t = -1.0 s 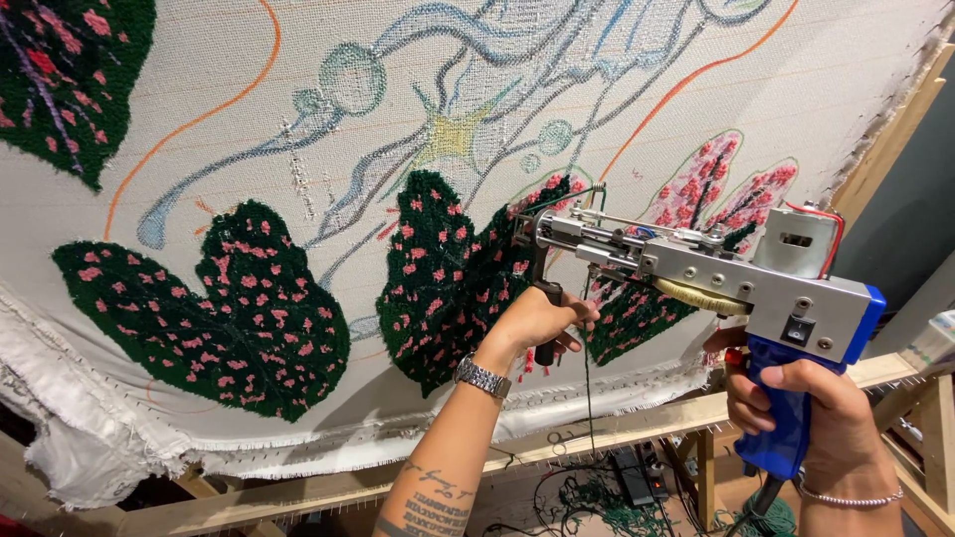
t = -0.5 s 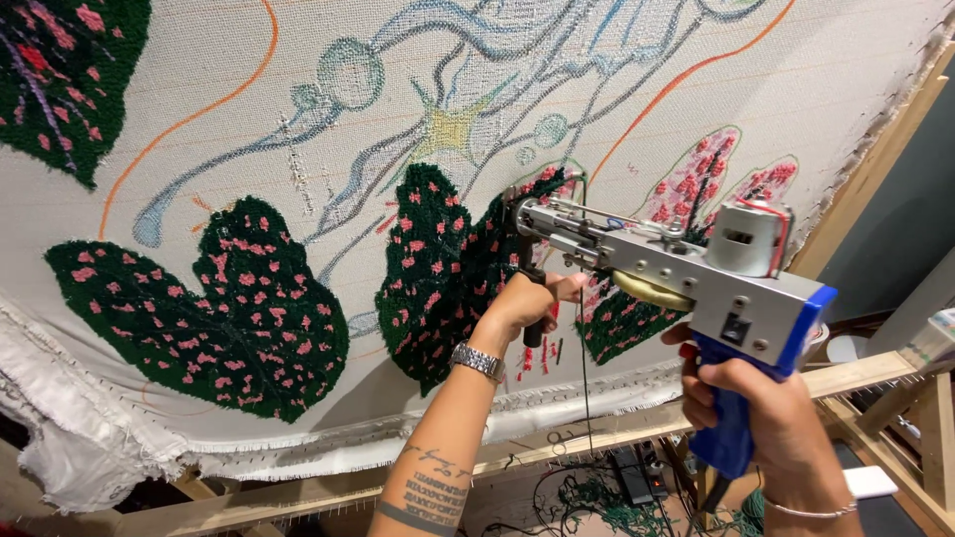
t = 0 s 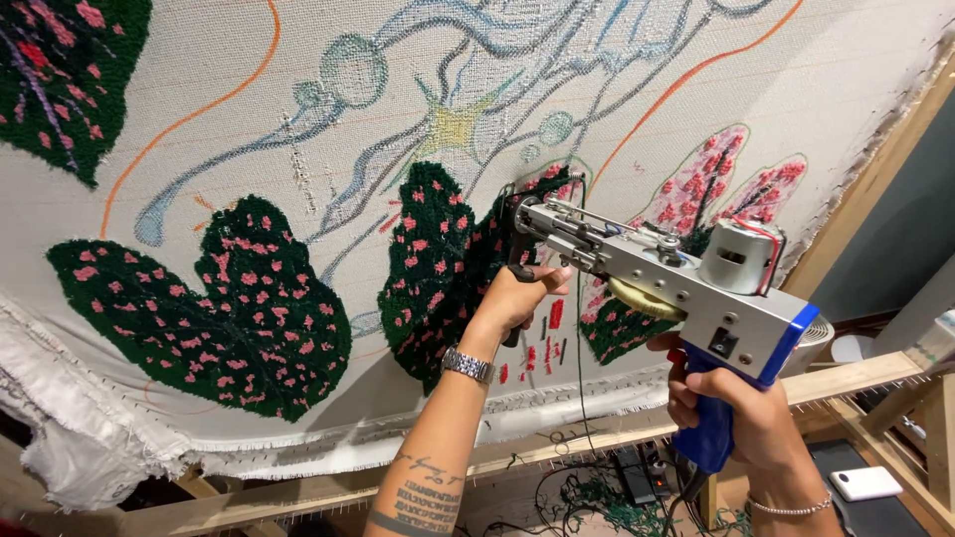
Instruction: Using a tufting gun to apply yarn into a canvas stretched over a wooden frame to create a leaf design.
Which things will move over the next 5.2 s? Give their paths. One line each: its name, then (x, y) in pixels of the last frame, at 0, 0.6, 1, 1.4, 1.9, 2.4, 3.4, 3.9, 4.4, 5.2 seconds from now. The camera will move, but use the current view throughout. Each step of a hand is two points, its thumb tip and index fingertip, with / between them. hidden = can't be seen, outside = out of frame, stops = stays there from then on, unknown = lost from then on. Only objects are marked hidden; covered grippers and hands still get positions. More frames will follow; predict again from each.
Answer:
silver and blue tufting gun: (679, 295) (692, 282) (727, 291) (772, 295) (728, 294) (723, 284) (692, 275) (700, 273) (708, 273) (787, 281)
left hand: (568, 270)/(559, 277) (572, 265)/(561, 265) (603, 280)/(601, 270) (623, 288)/(638, 292) (597, 312)/(607, 316) (610, 305)/(610, 312) (591, 266)/(588, 264) (589, 271)/(590, 263) (578, 273)/(590, 263) (636, 274)/(653, 273)
right hand: (695, 378)/(662, 349) (714, 370)/(675, 345) (784, 395)/(733, 363) (835, 408)/(768, 377) (795, 391)/(734, 369) (787, 381)/(735, 366) (724, 356)/(691, 324) (740, 352)/(703, 319) (744, 351)/(702, 323) (842, 371)/(773, 335)

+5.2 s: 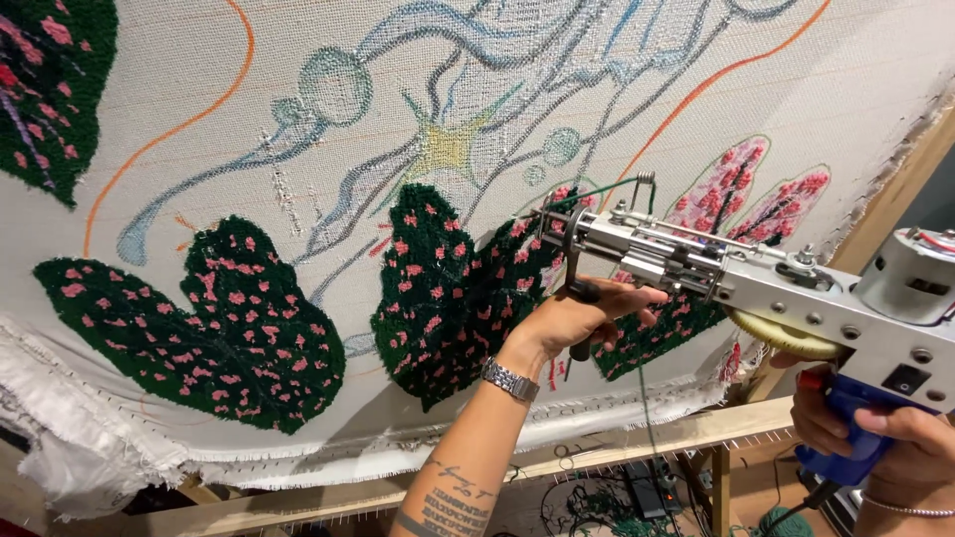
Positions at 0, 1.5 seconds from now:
silver and blue tufting gun: (809, 313) (784, 318)
left hand: (639, 301)/(659, 299) (596, 343)/(616, 335)
right hand: (871, 416)/(793, 368) (878, 401)/(816, 378)

